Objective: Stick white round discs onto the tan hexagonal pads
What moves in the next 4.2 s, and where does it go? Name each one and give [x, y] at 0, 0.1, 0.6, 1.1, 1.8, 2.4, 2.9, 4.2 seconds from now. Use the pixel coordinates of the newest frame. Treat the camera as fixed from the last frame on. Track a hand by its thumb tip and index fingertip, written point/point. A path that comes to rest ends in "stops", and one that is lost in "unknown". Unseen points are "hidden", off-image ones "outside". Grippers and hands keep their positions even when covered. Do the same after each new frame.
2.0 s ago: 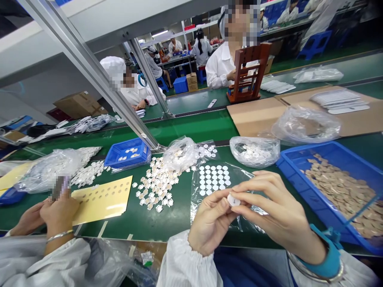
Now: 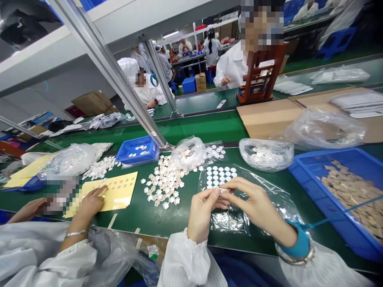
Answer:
hexagonal pad: [223, 191] [225, 192] [233, 200] [235, 206] [239, 212] [241, 208] [217, 179] [233, 187]
left hand: [223, 189]/[228, 194] [227, 192]/[230, 198] [236, 204]/[235, 193] [241, 209]/[238, 199] [245, 222]/[242, 206] [237, 207]/[240, 199] [218, 180]/[217, 176] [229, 186]/[230, 176]
right hand: [225, 194]/[220, 189] [228, 193]/[224, 192] [240, 201]/[237, 201] [243, 205]/[242, 208] [247, 211]/[246, 213] [260, 218]/[264, 226] [284, 189]/[283, 187] [236, 214]/[234, 211]

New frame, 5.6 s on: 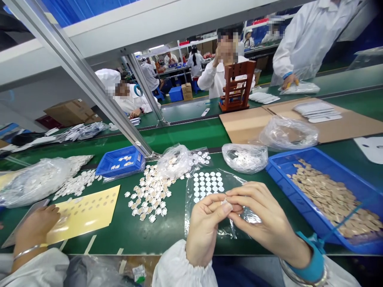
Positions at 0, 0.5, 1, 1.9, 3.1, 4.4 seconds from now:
hexagonal pad: [227, 204] [225, 204] [240, 166] hidden hidden hidden
white round disc: [227, 203] [225, 204] [240, 165] hidden hidden hidden
hexagonal pad: hidden hidden hidden [219, 198] [221, 207] [227, 200]
left hand: [232, 204]/[230, 199] [229, 203]/[227, 194] [195, 194]/[197, 189] [219, 200]/[218, 203] [226, 210]/[223, 201] [225, 201]/[219, 193]
right hand: [231, 210]/[228, 202] [230, 210]/[224, 200] [239, 172]/[242, 166] [216, 199]/[215, 200] [230, 206]/[228, 210] [234, 206]/[237, 210]

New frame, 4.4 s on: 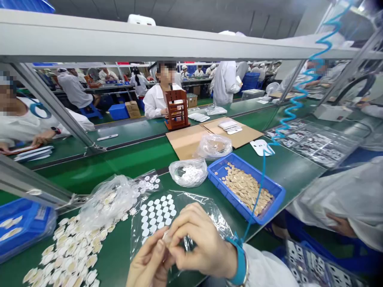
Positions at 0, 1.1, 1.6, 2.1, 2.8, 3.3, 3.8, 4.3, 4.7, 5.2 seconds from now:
hexagonal pad: [167, 238] [158, 216] [157, 217] [155, 229] [165, 240] [165, 239] [164, 235] [175, 204] hidden hidden
white round disc: hidden [168, 226] [165, 239] [160, 265] [167, 240] [166, 239] [164, 234] [175, 203] hidden hidden
left hand: [166, 239]/[163, 229] [154, 212]/[156, 213] [151, 215]/[157, 214] [147, 228]/[156, 219] [160, 238]/[167, 228] [159, 238]/[168, 226] [168, 231]/[167, 226] [146, 238]/[150, 233] [96, 249]/[94, 249] [137, 241]/[145, 241]
right hand: [173, 243]/[174, 249] [168, 224]/[171, 226] [160, 255]/[153, 253] [165, 262]/[163, 258] [170, 243]/[167, 239] [170, 243]/[167, 238] [171, 237]/[164, 233] [176, 210]/[179, 199] [181, 202]/[183, 187] [155, 242]/[151, 231]

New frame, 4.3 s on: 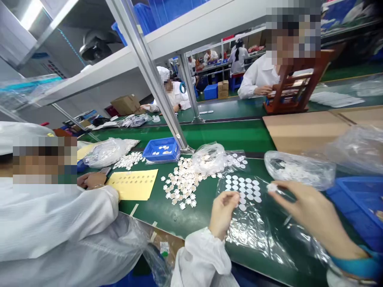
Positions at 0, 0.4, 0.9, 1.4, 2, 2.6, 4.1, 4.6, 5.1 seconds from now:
hexagonal pad: hidden hidden [238, 198] [258, 208] [259, 208] [261, 212] [234, 185] [236, 187] [238, 187]
left hand: [238, 195]/[238, 194] [198, 179]/[198, 178] [236, 193]/[240, 198] [259, 209]/[259, 202] [264, 212]/[260, 202] [267, 218]/[263, 205] [228, 184]/[228, 180] [236, 185]/[236, 183] [236, 186]/[236, 184]
right hand: [274, 193]/[277, 185] [284, 189]/[287, 176] [253, 204]/[249, 194] [265, 205]/[260, 204] [269, 210]/[265, 211] [271, 213]/[269, 214] [362, 212]/[369, 214] [244, 205]/[247, 207] [244, 204]/[244, 206]

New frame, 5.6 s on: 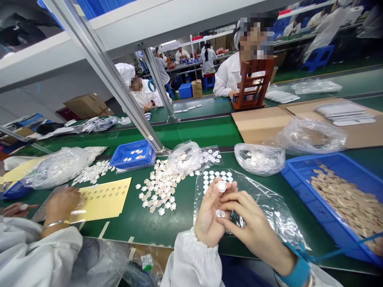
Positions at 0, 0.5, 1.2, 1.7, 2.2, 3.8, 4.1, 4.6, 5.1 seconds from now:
hexagonal pad: [221, 187] [235, 200] [237, 201] [236, 197] [233, 196] hidden hidden hidden hidden
white round disc: [220, 214] [237, 202] [239, 202] [237, 197] [233, 195] hidden hidden hidden hidden
hexagonal pad: hidden hidden hidden hidden hidden [179, 204] [210, 205] [220, 208] [221, 210]
left hand: [217, 185]/[219, 180] [232, 201]/[234, 192] [236, 203]/[239, 193] [240, 196]/[239, 193] [238, 197]/[233, 188] [179, 203]/[184, 205] [209, 203]/[218, 208] [222, 210]/[221, 201] [224, 212]/[224, 204]
right hand: [221, 217]/[221, 212] [238, 205]/[239, 201] [240, 206]/[242, 203] [240, 203]/[237, 195] [236, 203]/[235, 195] unknown

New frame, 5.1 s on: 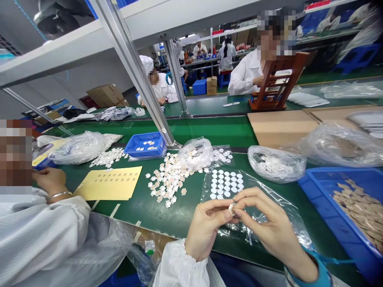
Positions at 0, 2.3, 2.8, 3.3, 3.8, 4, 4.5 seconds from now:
hexagonal pad: [232, 209] [203, 182] [218, 181] [220, 182] [230, 194] [234, 198] [237, 199]
white round disc: hidden hidden [219, 193] [218, 207] [239, 199] stops
left hand: [236, 211]/[235, 203] [202, 180]/[202, 177] [216, 180]/[215, 178] [216, 180]/[218, 177] [227, 195]/[228, 188] [233, 199]/[237, 191] [235, 199]/[240, 191]
right hand: [238, 208]/[237, 211] [255, 203]/[256, 198] [219, 194]/[224, 199] [219, 211]/[218, 201] [241, 203]/[241, 197] stops

